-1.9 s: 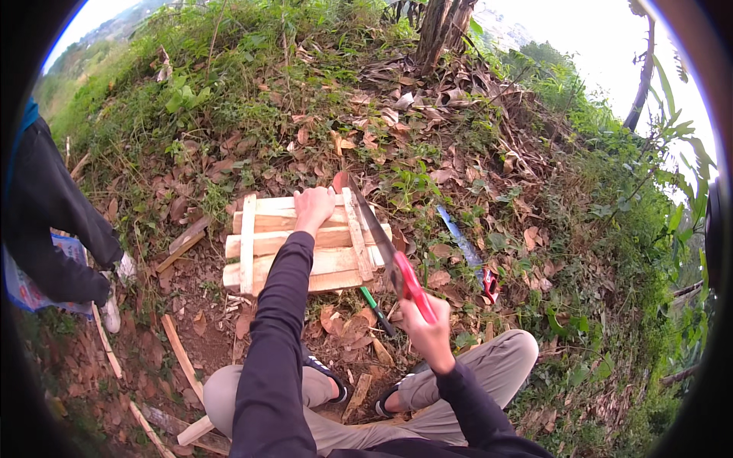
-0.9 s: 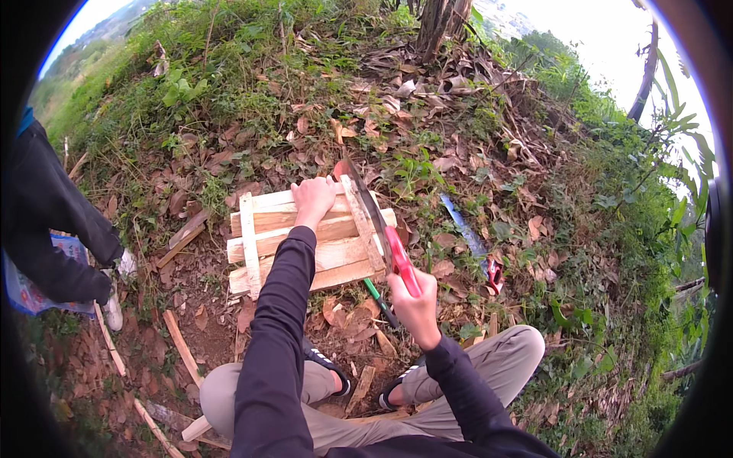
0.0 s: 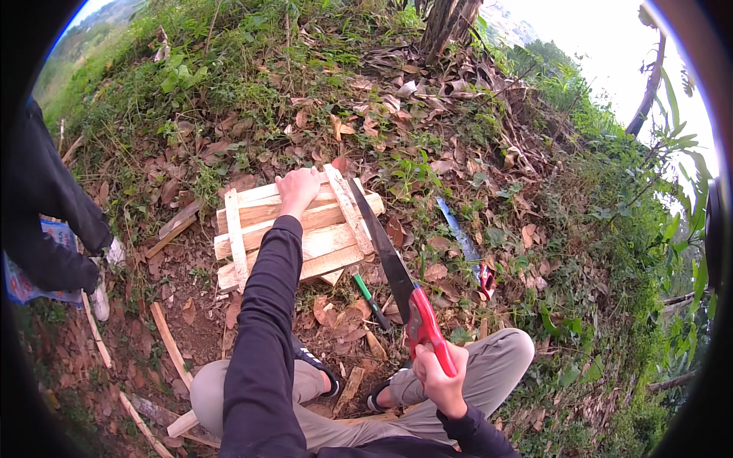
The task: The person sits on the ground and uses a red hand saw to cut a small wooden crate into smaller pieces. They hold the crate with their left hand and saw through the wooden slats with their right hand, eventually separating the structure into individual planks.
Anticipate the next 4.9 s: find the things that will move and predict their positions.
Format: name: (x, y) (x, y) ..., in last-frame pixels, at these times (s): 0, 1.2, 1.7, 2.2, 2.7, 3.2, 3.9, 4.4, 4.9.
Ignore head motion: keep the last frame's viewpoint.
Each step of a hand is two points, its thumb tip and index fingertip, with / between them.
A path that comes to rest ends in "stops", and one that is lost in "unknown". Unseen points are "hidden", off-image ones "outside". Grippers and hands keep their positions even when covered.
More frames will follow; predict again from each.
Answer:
red-handled saw with dark blade: (401, 281) (362, 208) (370, 226) (363, 224) (372, 258) (355, 214) (362, 231) (364, 233) (389, 236)
small slatted wooden crate: (298, 229) (292, 236) (289, 236) (288, 235) (284, 233) (292, 239) stops
right hand: (418, 347)/(411, 340) (369, 247)/(375, 271) (380, 265)/(379, 279) (372, 274)/(376, 287) (382, 299)/(379, 304) (367, 262)/(373, 275) (376, 285)/(381, 297) (378, 287)/(385, 302) (406, 298)/(405, 306)

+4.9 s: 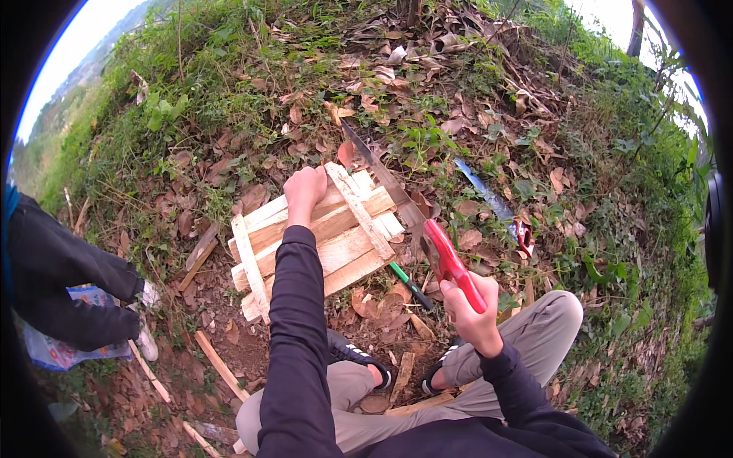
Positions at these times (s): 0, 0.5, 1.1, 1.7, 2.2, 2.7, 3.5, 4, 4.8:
red-handled saw with dark blade: (413, 220) (439, 223) (418, 247) (419, 252) (414, 249) (415, 250) (433, 282) (406, 225) (434, 260)
left hand: (318, 165)/(311, 180) (308, 172)/(299, 189) (317, 170)/(308, 186) (324, 169)/(314, 183) (318, 166)/(309, 181) (326, 168)/(319, 182) stops
right hand: (444, 286)/(443, 293) (462, 291)/(462, 290) (448, 314)/(451, 315) (444, 320)/(445, 321) (438, 314)/(441, 319) (441, 314)/(443, 321) (454, 332)/(456, 339) (434, 297)/(439, 307) (461, 321)/(458, 326)

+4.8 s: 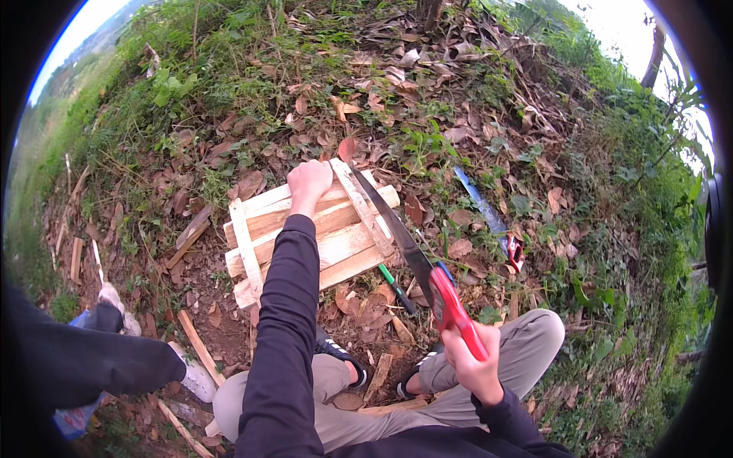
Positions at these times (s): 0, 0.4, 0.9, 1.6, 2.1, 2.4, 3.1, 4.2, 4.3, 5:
red-handled saw with dark blade: (418, 263) (390, 223) (392, 259) (400, 255) (388, 244) (392, 251) (395, 249) (387, 257) (387, 232) (423, 323)
small slatted wooden crate: (310, 234) (314, 236) (300, 234) (295, 232) (304, 238) (295, 233) (297, 234) (298, 236) (310, 241) (307, 233)
left hand: (323, 158)/(313, 171) (328, 165)/(320, 177) (318, 164)/(307, 176) (315, 162)/(303, 173) (333, 170)/(319, 179) (313, 162)/(301, 173) (316, 164)/(303, 173) (319, 166)/(308, 177) (332, 169)/(319, 179) (326, 161)/(315, 170)
right hand: (439, 326)/(436, 331) (412, 289)/(416, 301) (409, 326)/(410, 333) (421, 322)/(429, 335) (403, 311)/(406, 318) (402, 318)/(405, 325) (402, 315)/(407, 326) (400, 323)/(399, 330) (395, 298)/(397, 308) (448, 403)/(453, 408)

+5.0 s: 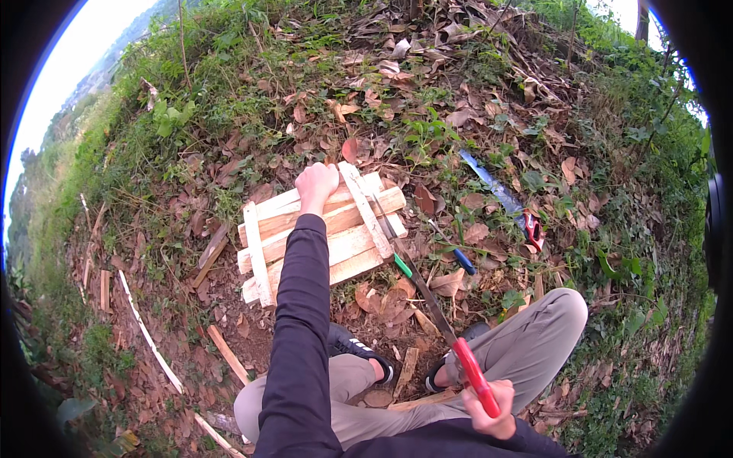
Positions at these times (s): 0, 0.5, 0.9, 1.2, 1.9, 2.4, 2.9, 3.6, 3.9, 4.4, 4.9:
red-handled saw with dark blade: (438, 315) (498, 188) (490, 194) (486, 201) (469, 226) (401, 233) (402, 219) (403, 241) (401, 245) (402, 255) (409, 257)
small slatted wooden crate: (322, 236) (315, 246) (323, 251) (325, 251) (322, 247) (323, 244) (330, 242) (326, 242) (317, 240) (310, 236) (304, 235)
left hand: (331, 163)/(322, 174) (320, 170)/(312, 186) (322, 175)/(315, 194) (324, 175)/(318, 193) (322, 172)/(319, 185) (330, 170)/(325, 182) (330, 170)/(325, 183) (331, 168)/(324, 180) (324, 166)/(316, 177) (317, 166)/(306, 176) (318, 166)/(307, 177)
right hand: (466, 396)/(472, 401) (523, 231)/(533, 245) (532, 231)/(533, 255) (533, 227)/(529, 251) (484, 295)/(489, 313) (426, 292)/(432, 303) (426, 286)/(432, 297) (426, 316)/(433, 325) (426, 325)/(433, 332) (427, 336)/(434, 343) (434, 329)/(437, 337)

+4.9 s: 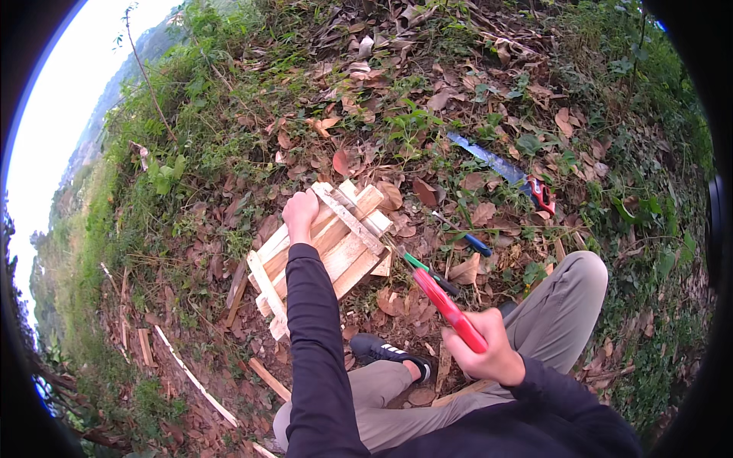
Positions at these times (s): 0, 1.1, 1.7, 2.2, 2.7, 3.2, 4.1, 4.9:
red-handled saw with dark blade: (407, 263) (404, 269) (392, 245) (410, 273) (397, 252) (387, 227) (373, 215) (434, 283)
small slatted wooden crate: (318, 255) (323, 259) (325, 252) (322, 254) (331, 260) (340, 254) (331, 254) (328, 246)
left hand: (315, 187)/(309, 199) (312, 188)/(308, 199) (320, 184)/(315, 196) (319, 187)/(315, 199) (321, 188)/(319, 201) (325, 186)/(324, 198) (317, 187)/(316, 199) (321, 201)/(309, 199)
right hand: (444, 330)/(450, 337) (434, 335)/(440, 342) (434, 313)/(448, 322) (445, 332)/(457, 340) (433, 312)/(439, 319) (426, 293)/(439, 302) (414, 265)/(430, 276) (470, 353)/(484, 361)

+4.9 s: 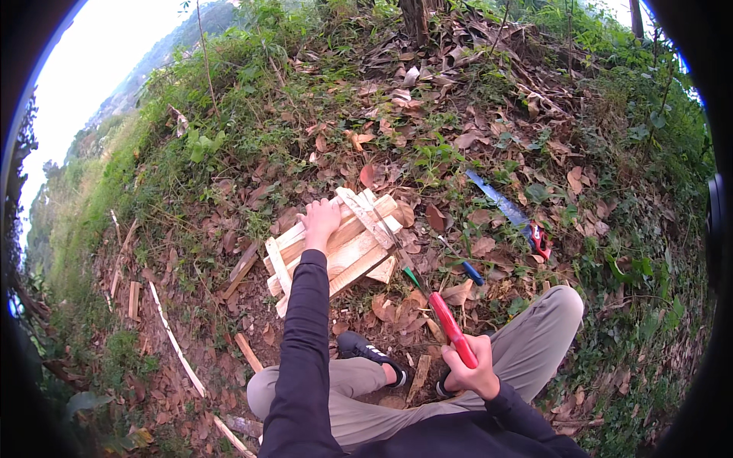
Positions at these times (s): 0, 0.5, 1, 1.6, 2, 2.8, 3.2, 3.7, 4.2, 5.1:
red-handled saw with dark blade: (421, 284) (399, 248) (400, 260) (400, 239) (394, 250) (393, 250) (399, 256) (418, 277) (411, 298) (409, 263)
small slatted wooden crate: (331, 246) (325, 248) (321, 246) (331, 245) (327, 246) (326, 250) (327, 252) (340, 259) (333, 266) (335, 270)
left hand: (333, 205)/(322, 202) (339, 207)/(326, 196) (342, 207)/(328, 197) (353, 212)/(338, 198) (350, 213)/(339, 199) (347, 215)/(336, 202) (348, 217)/(336, 206) (358, 220)/(343, 207) (339, 207)/(338, 215) (340, 206)/(338, 217)
right hand: (443, 350)/(455, 361) (426, 304)/(437, 316) (424, 313)/(433, 325) (417, 292)/(426, 302) (418, 301)/(430, 313) (417, 306)/(429, 320) (424, 308)/(435, 319) (439, 331)/(448, 342) (435, 357)/(443, 364) (433, 320)/(439, 328)

